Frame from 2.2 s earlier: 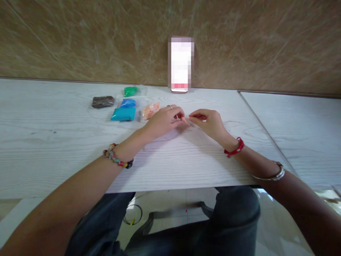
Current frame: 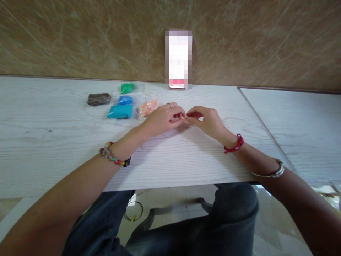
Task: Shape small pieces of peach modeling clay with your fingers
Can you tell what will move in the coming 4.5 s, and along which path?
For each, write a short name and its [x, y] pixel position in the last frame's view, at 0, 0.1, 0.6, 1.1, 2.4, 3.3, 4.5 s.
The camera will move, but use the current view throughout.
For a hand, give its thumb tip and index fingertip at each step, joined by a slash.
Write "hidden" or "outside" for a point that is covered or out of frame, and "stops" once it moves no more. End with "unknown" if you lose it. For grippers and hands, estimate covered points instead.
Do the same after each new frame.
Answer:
left hand: [183, 120]/[184, 118] [183, 120]/[183, 119] [184, 119]/[184, 118] [184, 119]/[183, 117] [183, 117]/[183, 116] [181, 115]/[181, 114] [180, 126]/[178, 122]
right hand: [186, 119]/[185, 118] [187, 120]/[185, 116] [189, 117]/[186, 118] [188, 118]/[186, 119] [189, 118]/[186, 119] [195, 113]/[194, 115] [191, 121]/[190, 122]

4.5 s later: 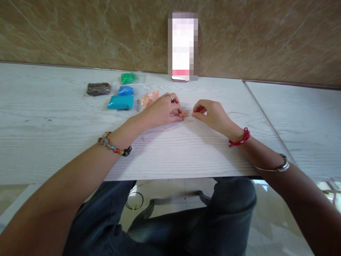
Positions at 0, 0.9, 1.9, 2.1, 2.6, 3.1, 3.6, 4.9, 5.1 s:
right hand: [193, 114]/[192, 115] [187, 113]/[188, 115] [192, 108]/[190, 113] [192, 109]/[190, 113] [192, 107]/[191, 112] [191, 111]/[190, 113] [193, 110]/[191, 113] [192, 111]/[190, 112] [191, 112]/[189, 113]

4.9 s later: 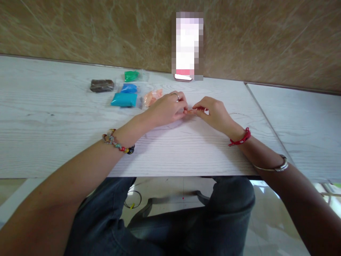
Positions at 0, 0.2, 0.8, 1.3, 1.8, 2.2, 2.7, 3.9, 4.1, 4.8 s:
peach clay figure: [189, 112] [189, 112] [189, 113] [189, 113] [186, 112] [183, 109] [190, 104] [190, 112] [188, 111] [188, 111]
left hand: [186, 113]/[185, 112] [187, 114]/[184, 113] [186, 114]/[185, 113] [187, 114]/[185, 113] [185, 113]/[182, 112] [182, 111]/[178, 111] [191, 106]/[187, 106] [186, 113]/[186, 113] stops
right hand: [194, 111]/[192, 111] [194, 112]/[191, 113] [193, 111]/[192, 113] [195, 112]/[194, 114] [199, 111]/[196, 112] [200, 111]/[200, 114] [197, 108]/[196, 111] [197, 108]/[195, 111] [201, 105]/[199, 108] [199, 110]/[195, 111]

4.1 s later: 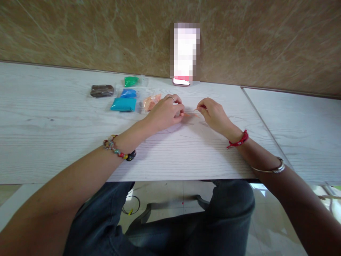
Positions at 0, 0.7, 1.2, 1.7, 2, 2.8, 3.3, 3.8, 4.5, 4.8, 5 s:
peach clay figure: [187, 115] [186, 115] [186, 116] [188, 115] [188, 117] [182, 111] hidden hidden [173, 114] stops
tiny peach clay piece: hidden hidden hidden hidden hidden [194, 111] [188, 114] [174, 113] [189, 108] [188, 109] [191, 111]
left hand: [182, 114]/[182, 115] [184, 115]/[183, 114] [181, 114]/[183, 115] [186, 115]/[186, 118] [187, 117]/[187, 118] [182, 112]/[182, 111] [181, 106]/[179, 109] [167, 95]/[166, 97] [185, 105]/[184, 109] [183, 102]/[184, 109] [176, 97]/[177, 103]
right hand: [199, 109]/[198, 112] [197, 114]/[194, 114] [194, 115]/[192, 118] [190, 116]/[187, 118] [187, 118]/[188, 122] [196, 112]/[193, 116] [189, 115]/[190, 117] [176, 113]/[173, 114] [188, 110]/[184, 103] [188, 110]/[187, 110] [192, 111]/[188, 111]

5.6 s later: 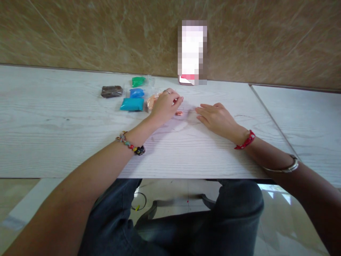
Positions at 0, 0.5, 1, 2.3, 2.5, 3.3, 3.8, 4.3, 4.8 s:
right hand: [197, 118]/[192, 113] [194, 120]/[188, 114] [197, 118]/[191, 111] [200, 127]/[189, 117] [197, 122]/[189, 114] [196, 115]/[192, 118] [197, 126]/[187, 117] [202, 127]/[189, 118] [199, 131]/[188, 116]

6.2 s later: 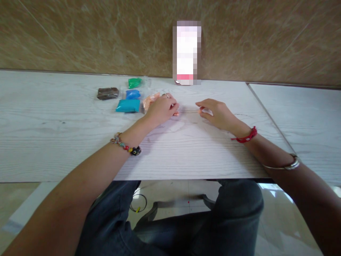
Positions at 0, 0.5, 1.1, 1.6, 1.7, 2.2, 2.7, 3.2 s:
tiny peach clay piece: [200, 111] hidden hidden hidden hidden hidden hidden [195, 116]
right hand: [200, 113]/[193, 109] [196, 120]/[189, 114] [196, 128]/[186, 117] [192, 129]/[182, 117] [194, 124]/[186, 113] [195, 127]/[186, 115] [197, 127]/[185, 119] [201, 120]/[191, 113]

